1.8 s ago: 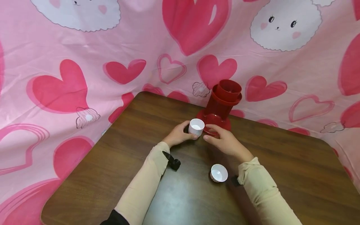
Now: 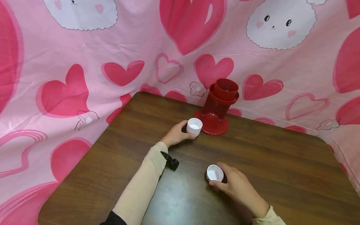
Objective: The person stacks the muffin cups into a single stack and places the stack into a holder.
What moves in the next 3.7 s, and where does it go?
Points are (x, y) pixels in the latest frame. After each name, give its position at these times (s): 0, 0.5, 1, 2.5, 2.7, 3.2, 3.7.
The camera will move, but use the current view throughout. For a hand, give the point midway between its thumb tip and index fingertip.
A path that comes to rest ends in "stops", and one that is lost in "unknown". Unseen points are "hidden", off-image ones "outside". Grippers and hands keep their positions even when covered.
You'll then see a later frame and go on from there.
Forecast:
white muffin cup: (215, 174) (214, 175) (215, 171) (197, 122) (196, 121) (195, 124) (194, 125)
right hand: (214, 176) (213, 175) (215, 171) (196, 119) (195, 119) (194, 123) (193, 125)

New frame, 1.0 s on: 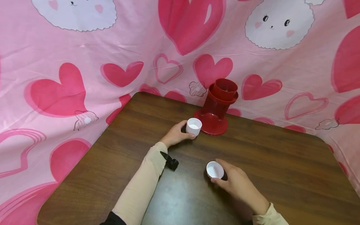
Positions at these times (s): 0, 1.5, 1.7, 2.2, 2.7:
white muffin cup: (215, 171) (196, 122) (195, 121) (194, 124) (193, 125)
right hand: (215, 171) (196, 119) (195, 119) (194, 123) (192, 125)

